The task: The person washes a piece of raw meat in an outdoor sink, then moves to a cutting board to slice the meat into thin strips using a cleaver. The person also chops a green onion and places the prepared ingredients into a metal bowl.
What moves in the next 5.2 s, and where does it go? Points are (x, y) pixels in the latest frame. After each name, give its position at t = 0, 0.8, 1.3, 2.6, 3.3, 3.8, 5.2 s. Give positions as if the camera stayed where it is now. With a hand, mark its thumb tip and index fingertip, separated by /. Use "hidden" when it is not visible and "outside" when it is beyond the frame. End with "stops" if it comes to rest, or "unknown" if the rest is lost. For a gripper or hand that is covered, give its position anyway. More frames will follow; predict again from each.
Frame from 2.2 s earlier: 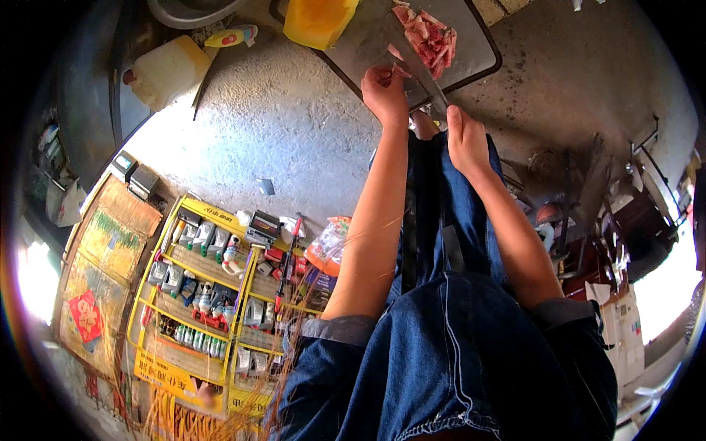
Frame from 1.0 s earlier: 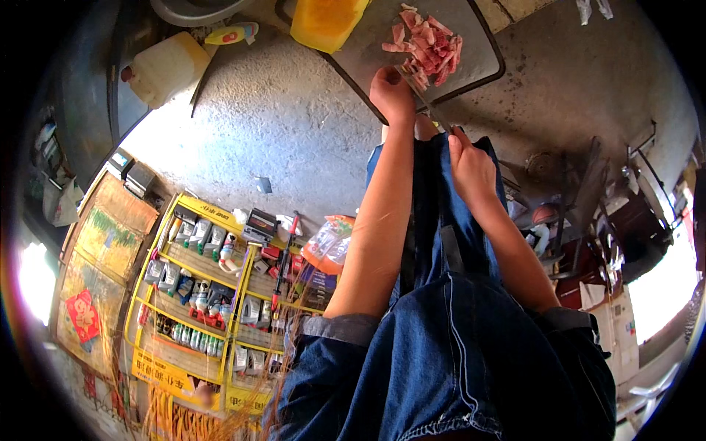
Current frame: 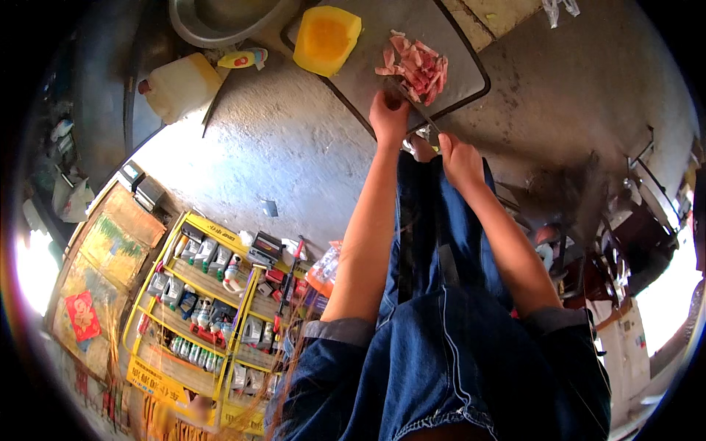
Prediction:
cleaver with wooden handle: (418, 108) (444, 90) (482, 88) (428, 107) (297, 59) (259, 74) (405, 175)
pile of raw meat strips: (417, 67) (405, 52) (425, 68) (410, 58) stops
left hand: (406, 100)/(398, 96) (401, 63)/(423, 62) (435, 98)/(420, 54) (222, 94)/(217, 90) unknown
right hand: (442, 136)/(443, 137) (470, 125)/(476, 135) (486, 124)/(491, 145) (453, 105)/(442, 116) (318, 66)/(281, 73) (262, 115)/(230, 117) (391, 214)/(362, 210)

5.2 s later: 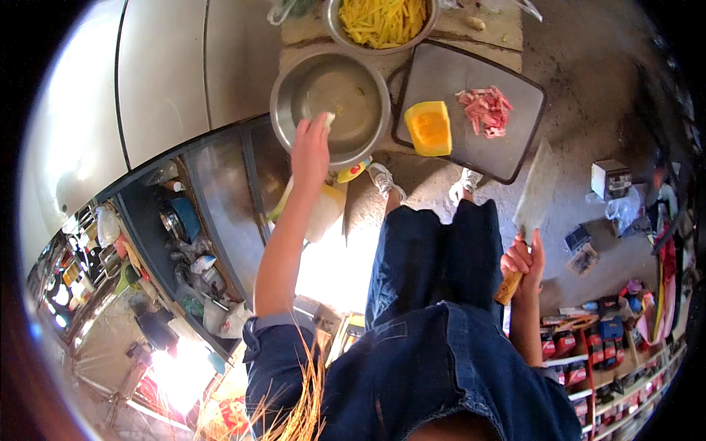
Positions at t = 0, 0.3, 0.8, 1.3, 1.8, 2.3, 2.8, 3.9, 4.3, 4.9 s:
cleaver with wooden handle: (534, 196) (570, 190) (544, 171) (526, 168) (498, 127) (500, 128) (549, 138) (518, 148) (529, 147) (518, 145)
long green onion: (300, 165) (320, 140) (314, 157) (281, 157) (264, 181) (306, 149) (477, 154) (445, 96) (453, 114) (453, 114)
pile of raw meat strips: (485, 110) (485, 110) (485, 110) (485, 110) (483, 103) (483, 89) stops
left hand: (323, 132)/(322, 117) (342, 104)/(333, 95) (337, 120)/(330, 107) (317, 121)/(309, 118) (296, 135)/(288, 123) (302, 155)/(295, 140) (476, 165)/(472, 162) (450, 97)/(436, 83) (494, 127)/(488, 124) (491, 131)/(485, 133)
right hand: (539, 230)/(519, 237) (572, 221)/(557, 226) (554, 205)/(537, 210) (537, 188)/(540, 189) (535, 132)/(535, 131) (536, 142)/(527, 123) (567, 160)/(558, 150) (548, 169)/(540, 169) (554, 169)/(551, 186) (545, 163)/(542, 178)

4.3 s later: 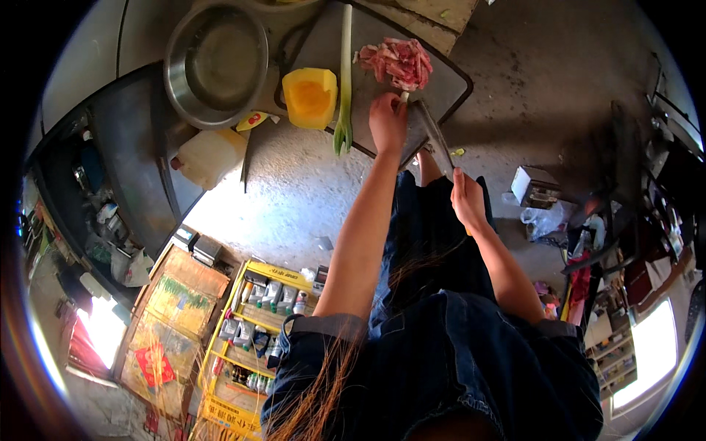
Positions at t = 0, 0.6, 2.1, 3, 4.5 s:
cleaver with wooden handle: (436, 137) (422, 132) (412, 121) (411, 124) (411, 132)
left hand: (402, 105)/(396, 100) (398, 108)/(392, 108) (396, 116)/(394, 103) (396, 118)/(395, 109) (394, 114)/(389, 113)
right hand: (456, 169)/(450, 185) (446, 161)/(441, 173) (436, 149)/(438, 133) (437, 150)/(437, 140) (435, 158)/(434, 150)

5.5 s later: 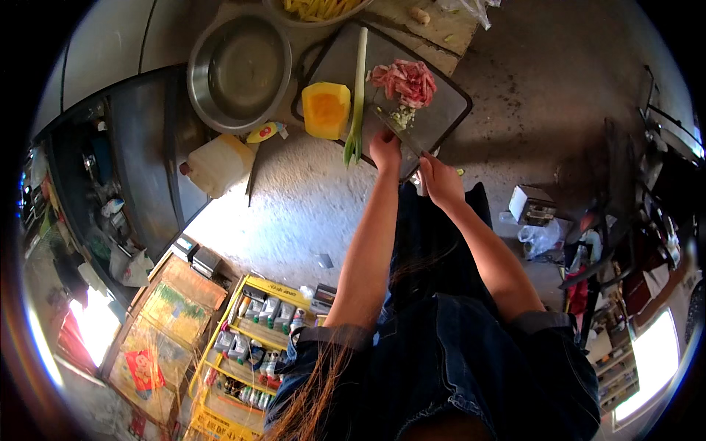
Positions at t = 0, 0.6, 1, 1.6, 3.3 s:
cleaver with wooden handle: (402, 135) (423, 154) (464, 139) hidden hidden
left hand: (395, 133)/(393, 133) (379, 117)/(391, 113) (398, 124)/(391, 117) (414, 130)/(406, 114) (317, 286)/(320, 286)
right hand: (422, 161)/(424, 156) (442, 180)/(449, 195) (452, 161)/(455, 175) (420, 171)/(431, 160) unknown

